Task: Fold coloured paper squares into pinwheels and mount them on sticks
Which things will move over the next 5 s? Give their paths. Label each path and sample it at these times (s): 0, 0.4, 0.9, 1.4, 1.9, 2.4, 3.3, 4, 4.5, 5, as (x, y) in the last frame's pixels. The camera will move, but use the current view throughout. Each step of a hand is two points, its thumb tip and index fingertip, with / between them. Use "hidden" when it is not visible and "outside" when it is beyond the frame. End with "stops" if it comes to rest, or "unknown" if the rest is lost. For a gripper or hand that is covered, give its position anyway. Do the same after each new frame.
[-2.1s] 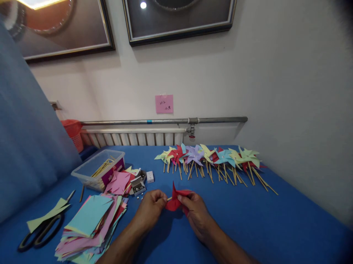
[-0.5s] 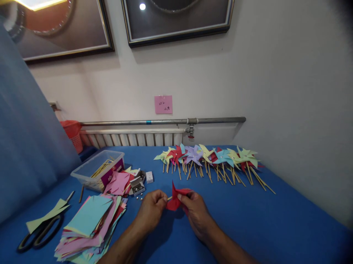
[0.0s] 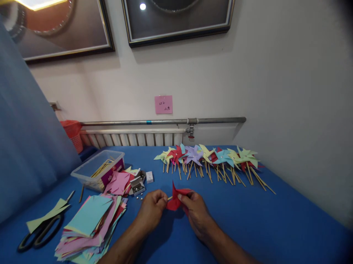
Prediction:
thin wooden stick: (169, 198) (169, 198) (169, 198) (167, 197) (169, 199) (172, 196) (177, 191) stops

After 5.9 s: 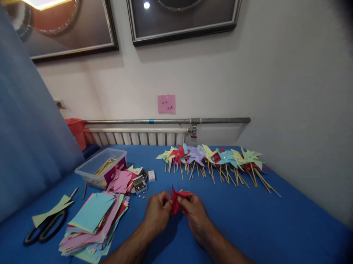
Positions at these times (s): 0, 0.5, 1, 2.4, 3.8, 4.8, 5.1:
thin wooden stick: (180, 191) (181, 190) (181, 190) (56, 192) hidden (58, 196) (58, 196)
thin wooden stick: hidden hidden hidden hidden hidden (164, 186) (168, 192)
left hand: (171, 201)/(170, 206) (172, 202)/(170, 207) (172, 201)/(170, 206) (59, 185)/(54, 188) (108, 158)/(102, 161) (162, 191)/(162, 190) (164, 196)/(163, 199)

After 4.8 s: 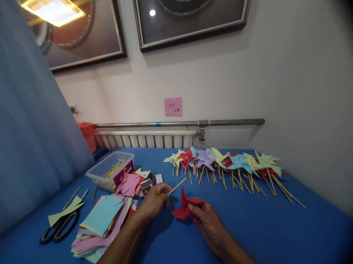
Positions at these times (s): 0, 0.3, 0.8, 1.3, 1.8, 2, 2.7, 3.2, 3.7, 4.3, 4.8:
red paper pinwheel: (186, 206) (190, 203) (191, 203) (194, 201) (193, 203) stops
thin wooden stick: (172, 191) (177, 198) (177, 204) (178, 199) (179, 203) (177, 195) (173, 188) (180, 205) stops
left hand: (170, 197)/(171, 195) (172, 202)/(171, 205) (174, 207)/(174, 208) (171, 203)/(173, 206) (174, 204)/(175, 209) (173, 196)/(173, 204) (172, 189)/(171, 195) (177, 205)/(173, 213) stops
right hand: (186, 202)/(187, 202) (189, 199)/(192, 199) (191, 198)/(193, 199) (193, 196)/(196, 197) unknown

